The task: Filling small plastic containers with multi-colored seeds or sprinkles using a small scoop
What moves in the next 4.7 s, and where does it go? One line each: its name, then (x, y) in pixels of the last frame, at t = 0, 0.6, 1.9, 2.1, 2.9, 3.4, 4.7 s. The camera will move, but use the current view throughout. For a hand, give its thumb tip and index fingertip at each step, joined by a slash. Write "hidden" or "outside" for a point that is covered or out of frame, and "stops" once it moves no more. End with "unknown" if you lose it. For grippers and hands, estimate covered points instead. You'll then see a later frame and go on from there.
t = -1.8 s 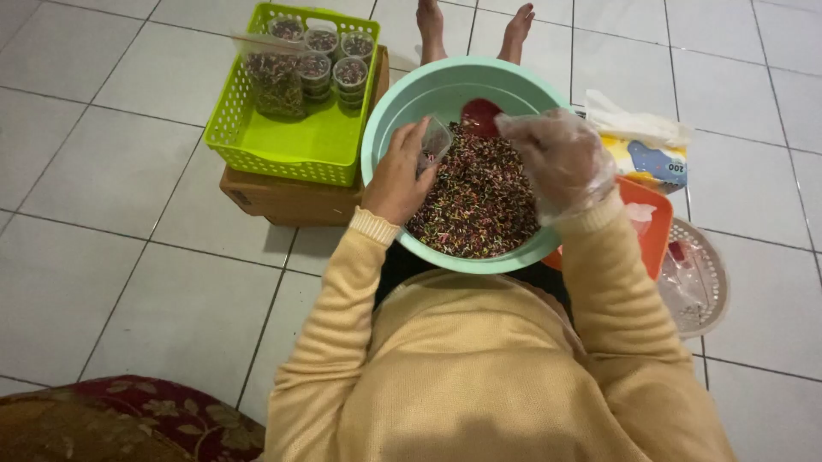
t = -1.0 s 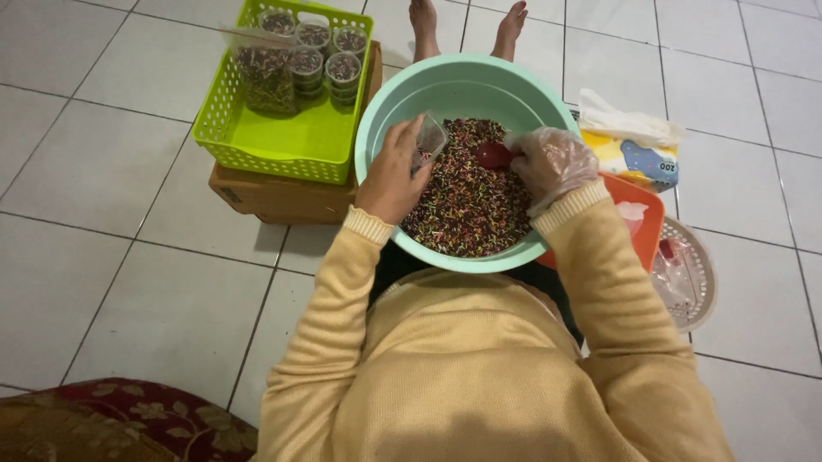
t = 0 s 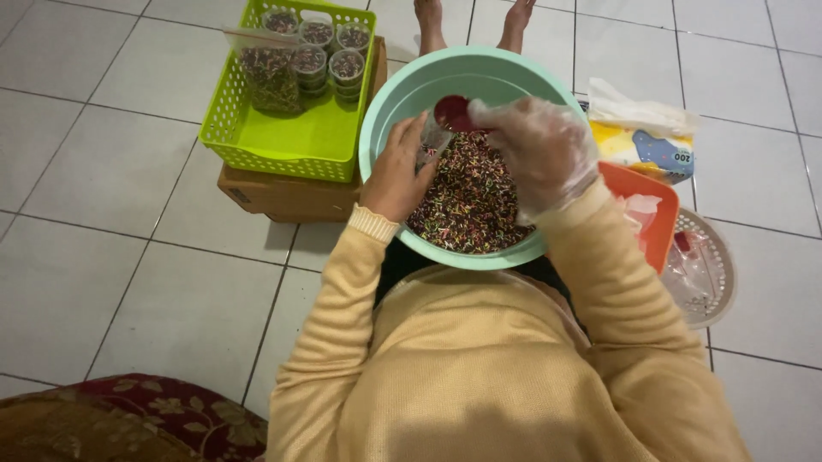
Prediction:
small dark red scoop: (457, 114) (502, 143) (504, 115) (488, 90) (508, 126) stops
small clear plastic cup: (432, 135) (431, 135) (430, 115) (431, 113) (432, 107) (432, 112) (419, 123)
left hand: (433, 163)/(425, 112) (432, 164)/(423, 111) (436, 141)/(425, 92) (436, 139)/(425, 89) (440, 131)/(429, 84) (439, 131)/(431, 83) (426, 142)/(412, 96)
right hand: (491, 115)/(477, 110) (519, 148)/(519, 142) (521, 129)/(517, 122) (509, 91)/(501, 91) (509, 135)/(525, 128) (716, 148)/(712, 139) (638, 188)/(634, 198)

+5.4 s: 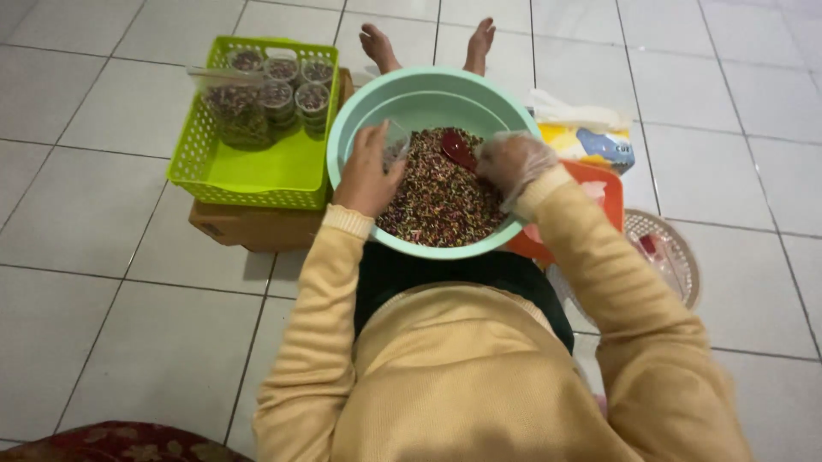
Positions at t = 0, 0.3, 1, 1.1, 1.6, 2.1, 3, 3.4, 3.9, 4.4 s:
small dark red scoop: (460, 150) (454, 149) (448, 147) (449, 135) (405, 121) (465, 154) (415, 122) (454, 148) (456, 158) (420, 116)
left hand: (405, 164)/(387, 120) (403, 164)/(386, 119) (401, 168)/(383, 123) (400, 168)/(383, 122) (399, 169)/(383, 118) (387, 178)/(383, 124) (394, 171)/(384, 125) stops
right hand: (474, 174)/(484, 165) (478, 181)/(478, 172) (486, 142)/(474, 137) (490, 126)/(476, 124) (448, 109)/(446, 96) (468, 155)/(481, 148) (449, 120)/(436, 113) (479, 138)/(478, 142) (471, 162)/(467, 153) (447, 108)/(442, 110)

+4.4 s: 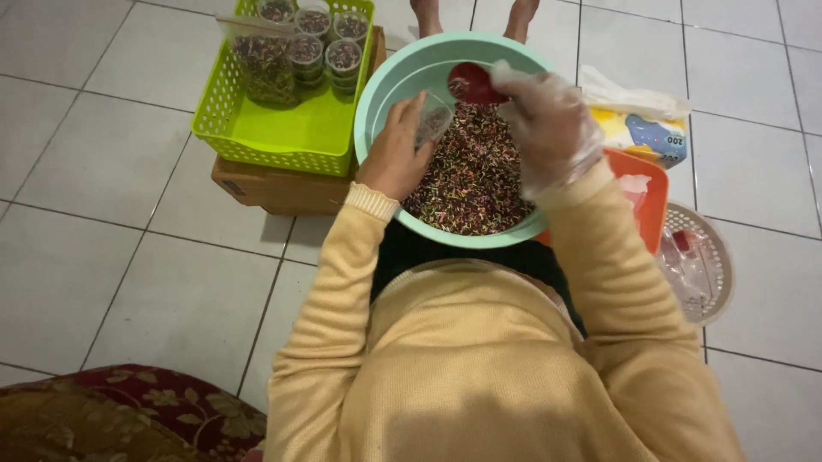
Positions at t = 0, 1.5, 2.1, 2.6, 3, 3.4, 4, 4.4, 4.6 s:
small dark red scoop: (475, 85) (459, 96) (494, 131) (501, 137) (487, 97) (494, 100) (500, 138) (496, 113) (485, 85)
right hand: (499, 78)/(492, 80) (490, 92)/(484, 75) (522, 122)/(516, 120) (514, 144)/(508, 140) (521, 96)/(508, 88) (522, 96)/(511, 95) (522, 136)/(509, 130) (524, 122)/(513, 104) (527, 90)/(514, 80)

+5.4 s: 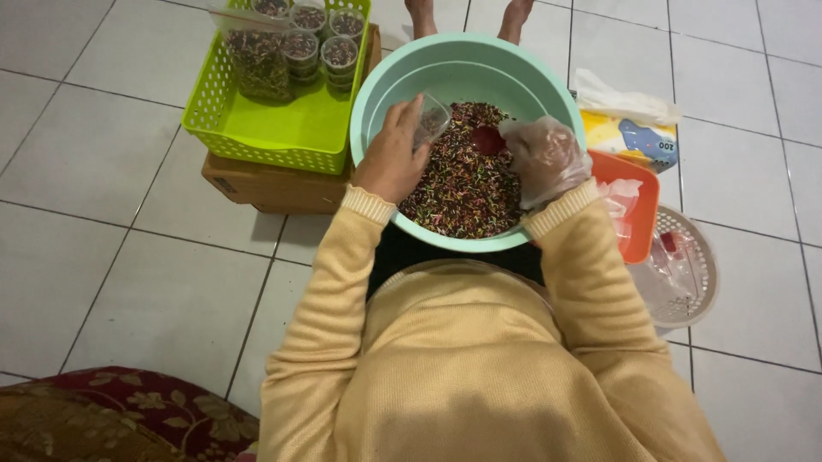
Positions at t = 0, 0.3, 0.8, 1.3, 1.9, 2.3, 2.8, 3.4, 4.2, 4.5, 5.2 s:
small dark red scoop: (489, 141) (490, 139) (461, 93) (490, 138) (493, 141) (490, 134) (478, 89) (489, 136) (489, 129) (464, 98) (487, 139)
right hand: (508, 138)/(513, 143) (510, 140)/(504, 139) (497, 93)/(485, 87) (513, 120)/(505, 127) (509, 139)/(501, 134) (505, 129)/(497, 131) (519, 86)/(505, 77) (503, 133)/(499, 127) (515, 124)/(504, 118) (507, 90)/(494, 78) (511, 118)/(501, 129)

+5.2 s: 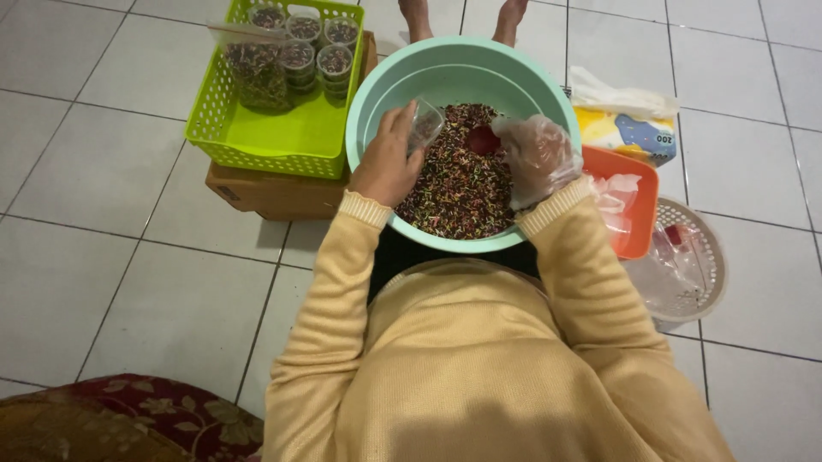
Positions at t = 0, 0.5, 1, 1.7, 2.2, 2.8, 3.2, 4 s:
small dark red scoop: (484, 140) (486, 142) (483, 143) (450, 94) (486, 142) (482, 137) (453, 103) (484, 144)
right hand: (506, 118)/(498, 130) (498, 140)/(489, 135) (503, 140)/(492, 134) (478, 84)/(471, 85) (503, 135)/(497, 134) (515, 128)/(499, 123) (498, 96)/(477, 97) (505, 137)/(494, 135)

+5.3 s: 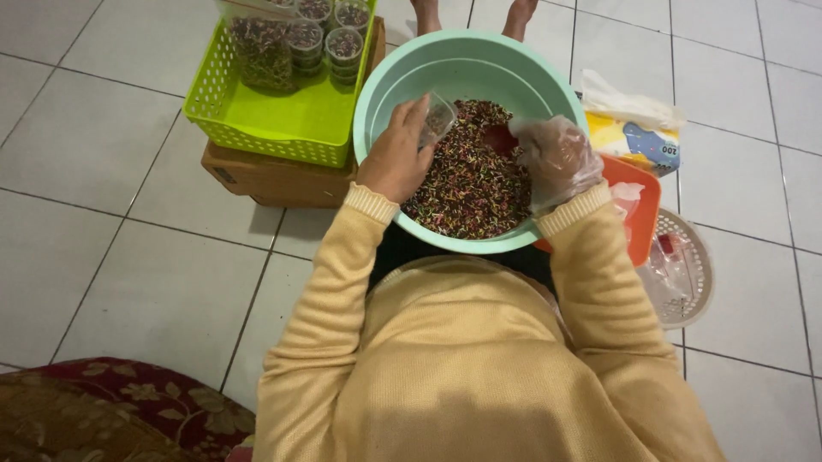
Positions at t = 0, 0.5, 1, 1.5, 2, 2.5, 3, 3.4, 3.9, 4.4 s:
small dark red scoop: (501, 139) (503, 137) (470, 100) (504, 139) (500, 145) (466, 102) (492, 119) (493, 126) (493, 133) (491, 122)
right hand: (525, 134)/(517, 126) (518, 131)/(509, 126) (519, 96)/(498, 96) (525, 126)/(513, 127) (519, 135)/(508, 126) (508, 101)/(480, 99) (512, 119)/(505, 109) (510, 119)/(496, 117) (510, 122)/(498, 118) (526, 116)/(506, 108)

